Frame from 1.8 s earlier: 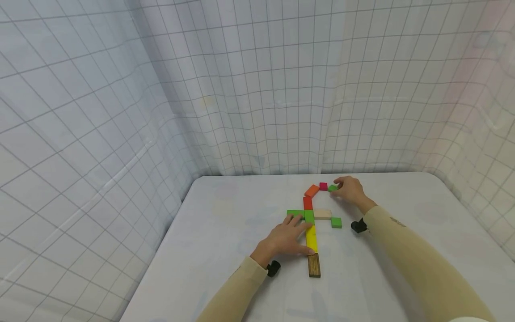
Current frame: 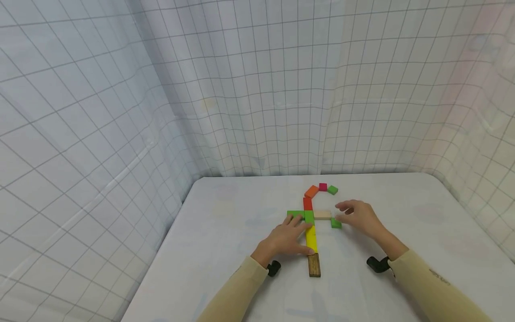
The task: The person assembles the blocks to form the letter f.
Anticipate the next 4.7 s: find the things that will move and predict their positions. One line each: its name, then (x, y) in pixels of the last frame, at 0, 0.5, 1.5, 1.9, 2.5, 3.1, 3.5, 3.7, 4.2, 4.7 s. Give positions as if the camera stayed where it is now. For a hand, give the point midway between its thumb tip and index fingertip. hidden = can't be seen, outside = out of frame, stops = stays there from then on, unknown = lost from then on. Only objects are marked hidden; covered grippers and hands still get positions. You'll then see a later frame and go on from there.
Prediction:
small green square block: (336, 224) (336, 223) (337, 223) (338, 219) (339, 209) (342, 202) (343, 199) (342, 198) stops
right hand: (327, 212) (326, 223) (328, 224) (329, 219) (330, 209) (333, 203) (334, 199) stops

